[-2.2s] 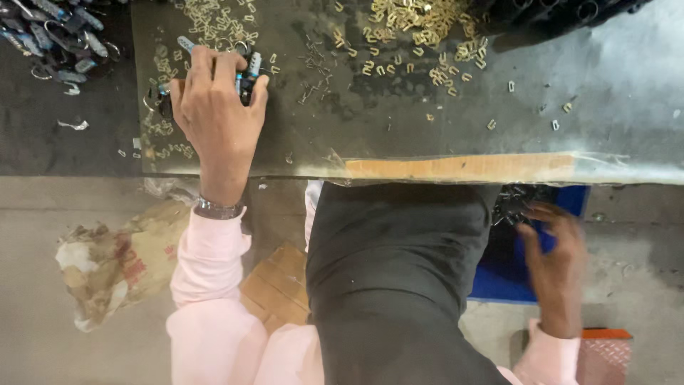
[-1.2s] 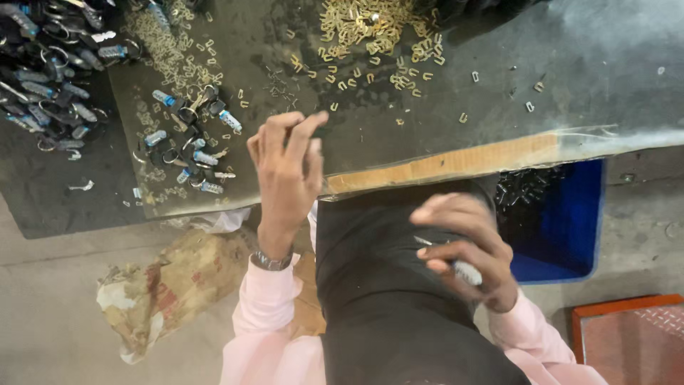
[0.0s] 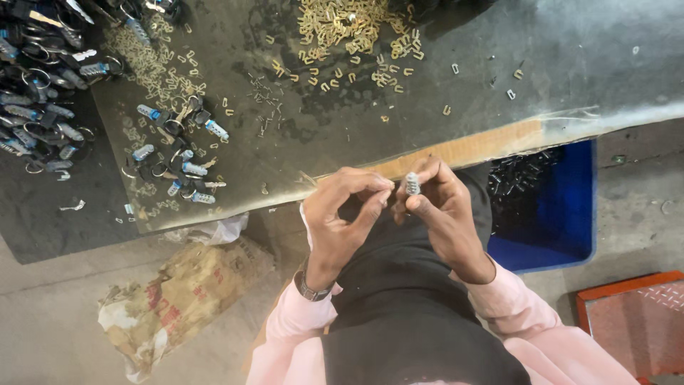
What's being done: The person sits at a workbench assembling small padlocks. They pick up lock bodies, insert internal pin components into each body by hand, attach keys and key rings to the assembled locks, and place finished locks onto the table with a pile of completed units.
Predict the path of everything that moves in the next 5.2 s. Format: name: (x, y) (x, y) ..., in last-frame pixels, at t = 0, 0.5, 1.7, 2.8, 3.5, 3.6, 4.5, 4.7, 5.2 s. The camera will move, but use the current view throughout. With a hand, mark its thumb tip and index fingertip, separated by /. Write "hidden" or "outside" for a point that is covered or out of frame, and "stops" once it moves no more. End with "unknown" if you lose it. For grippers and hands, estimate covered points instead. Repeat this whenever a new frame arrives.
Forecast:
silver lock cylinder with keys: (413, 185) (401, 188) (368, 205) (397, 209) (425, 206) hidden hidden hidden hidden
silver lock cylinder with keys: (213, 127) (213, 127) (213, 127) (213, 127) (213, 127) (213, 127) (227, 127) (407, 132) (455, 220)
black tubular lock housing: hidden hidden hidden (474, 190) (445, 203) (440, 208) hidden hidden hidden
left hand: (384, 191)/(380, 182) (384, 188)/(380, 184) (372, 209)/(367, 195) (385, 211)/(394, 207) (410, 214)/(410, 209) (418, 216)/(422, 212) (228, 123)/(208, 121) (350, 183)/(333, 162) (314, 142)/(311, 116)
right hand: (410, 198)/(418, 183) (400, 202)/(412, 187) (496, 11)/outside (500, 204)/(474, 177) (452, 179)/(445, 193) (438, 182)/(443, 199) (427, 221)/(437, 215) (384, 193)/(395, 176) (430, 223)/(414, 201)

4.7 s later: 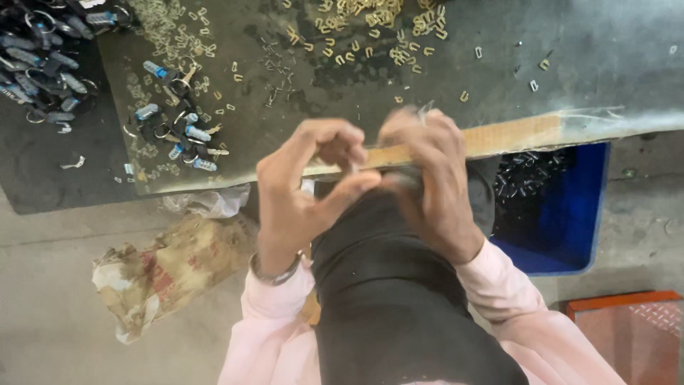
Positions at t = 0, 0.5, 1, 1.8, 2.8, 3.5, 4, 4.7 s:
silver lock cylinder with keys: (420, 115) (459, 212) (431, 173) (412, 180) (406, 163) (410, 167) stops
left hand: (356, 162)/(340, 139) (323, 118)/(322, 90) (336, 181)/(323, 159) (382, 178)/(380, 164) (378, 168)/(384, 160) (379, 169)/(380, 162) (391, 169)/(386, 162) (401, 173)/(396, 162)
right hand: (389, 178)/(403, 162) (433, 212)/(420, 189) (435, 183)/(409, 164) (419, 186)/(416, 173) (415, 172)/(404, 159) (419, 174)/(408, 166) (421, 176)/(412, 169) (415, 182)/(416, 173)

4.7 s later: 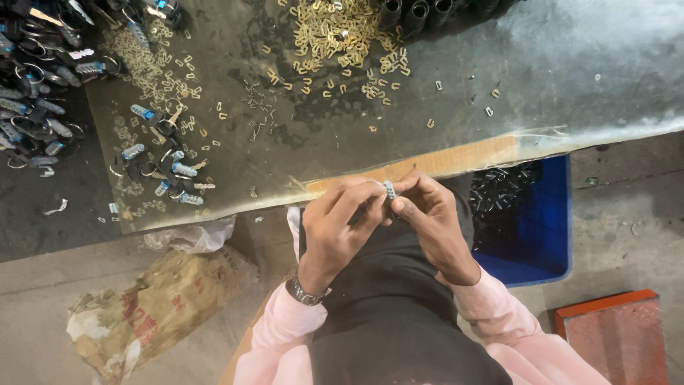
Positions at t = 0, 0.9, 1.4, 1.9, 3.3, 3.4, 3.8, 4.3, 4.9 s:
silver lock cylinder with keys: (390, 190) (357, 203) (349, 181) (355, 190) (391, 218) hidden hidden hidden hidden
black tubular lock housing: hidden hidden (559, 74) (445, 165) (412, 202) (416, 200) hidden hidden hidden
left hand: (381, 195)/(375, 185) (357, 212)/(357, 198) (341, 194)/(364, 169) (346, 203)/(363, 205) (390, 222)/(387, 219) (392, 219)/(389, 213) (426, 226)/(436, 204) (297, 118)/(295, 83) (240, 120)/(201, 82)
right hand: (395, 202)/(395, 194) (521, 7)/outside (553, 87)/(574, 58) (437, 182)/(458, 150) (402, 193)/(410, 197) (406, 192)/(413, 195) (475, 202)/(470, 200) (495, 195)/(501, 177) (445, 155)/(445, 140)

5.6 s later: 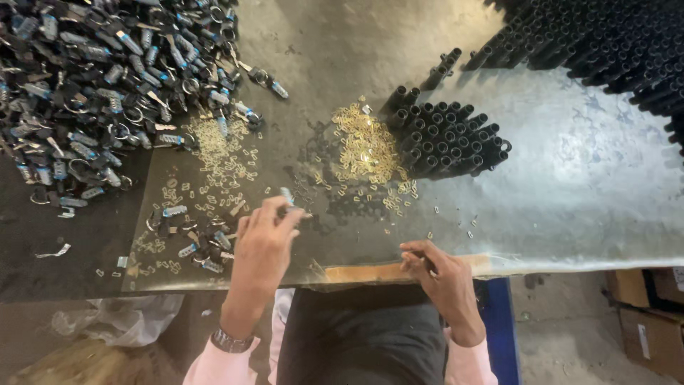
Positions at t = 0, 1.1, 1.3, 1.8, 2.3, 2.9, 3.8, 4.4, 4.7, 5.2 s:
silver lock cylinder with keys: (286, 201) (434, 279) (454, 290) (401, 276) (401, 285) (398, 287) (379, 302) (394, 308) (395, 301) hidden
black tubular lock housing: hidden hidden hidden hidden hidden hidden hidden (426, 296) (407, 310) (397, 323)
left hand: (298, 234)/(301, 210) (355, 223)/(345, 196) (358, 257)/(337, 214) (350, 293)/(351, 284) (378, 288)/(378, 279) (377, 295)/(371, 282) (368, 309)/(368, 297) (374, 315)/(380, 317) (379, 311)/(376, 310) (380, 325)/(390, 316)
right hand: (407, 257)/(406, 246) (410, 280)/(389, 274) (429, 284)/(415, 295) (386, 292)/(389, 279) (398, 293)/(385, 289) (387, 300)/(390, 295) (462, 177)/(480, 164) (433, 300)/(426, 285) (424, 299)/(409, 304) (397, 295)/(400, 317)

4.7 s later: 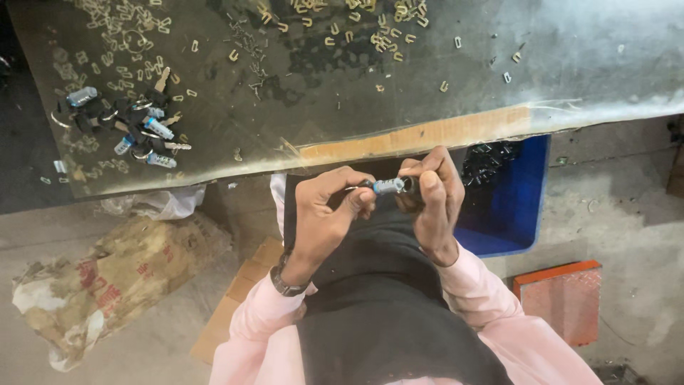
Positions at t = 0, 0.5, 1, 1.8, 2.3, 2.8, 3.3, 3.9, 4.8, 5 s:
silver lock cylinder with keys: (157, 127) (157, 127) (157, 127) (157, 127) (157, 127) (143, 112) (365, 149) (403, 219) (377, 168) (375, 175)
silver lock cylinder with keys: (156, 112) (156, 112) (156, 112) (156, 112) (156, 112) (186, 94) (194, 95) stops
black tubular lock housing: (410, 185) (402, 195) (524, 200) (460, 190) hidden hidden hidden hidden hidden hidden
left hand: (374, 190)/(373, 188) (379, 202)/(390, 193) (228, 135)/(233, 131) (201, 126)/(200, 123) (132, 111)/(106, 87) (156, 94)/(146, 76) (362, 159)/(367, 139) (372, 202)/(398, 185) (306, 172)/(309, 163) (330, 173)/(325, 171)
right hand: (430, 173)/(415, 177) (403, 166)/(406, 188) (537, 173)/(519, 199) (435, 168)/(464, 183) (525, 183)/(538, 176) (430, 207)/(421, 173) (364, 174)/(364, 160) (383, 229)/(400, 223) (380, 182)/(366, 166) (373, 186)/(375, 169)

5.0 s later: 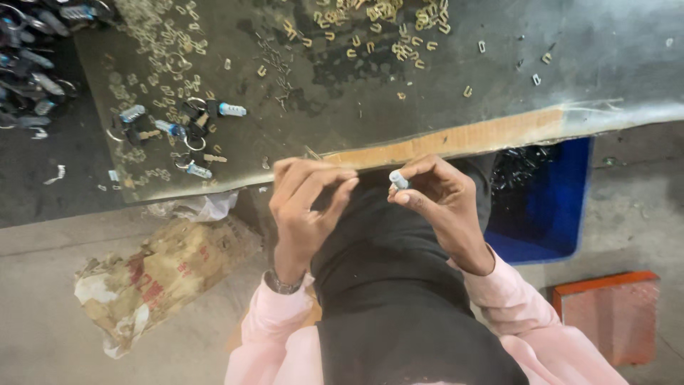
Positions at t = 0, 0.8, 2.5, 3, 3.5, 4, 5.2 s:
silver lock cylinder with keys: (399, 181) (419, 178) (402, 208) (377, 194) (373, 171) (352, 176) (422, 186)
black tubular lock housing: hidden hidden hidden hidden hidden (485, 130) (450, 184)
left hand: (353, 180)/(348, 177) (397, 146)/(374, 86) (398, 208)/(398, 188) (388, 202)/(382, 184) (369, 191)/(375, 155) (349, 190)/(357, 180) (407, 195)/(402, 190)
right hand: (397, 192)/(398, 175) (420, 186)/(415, 173) (406, 215)/(413, 199) unknown

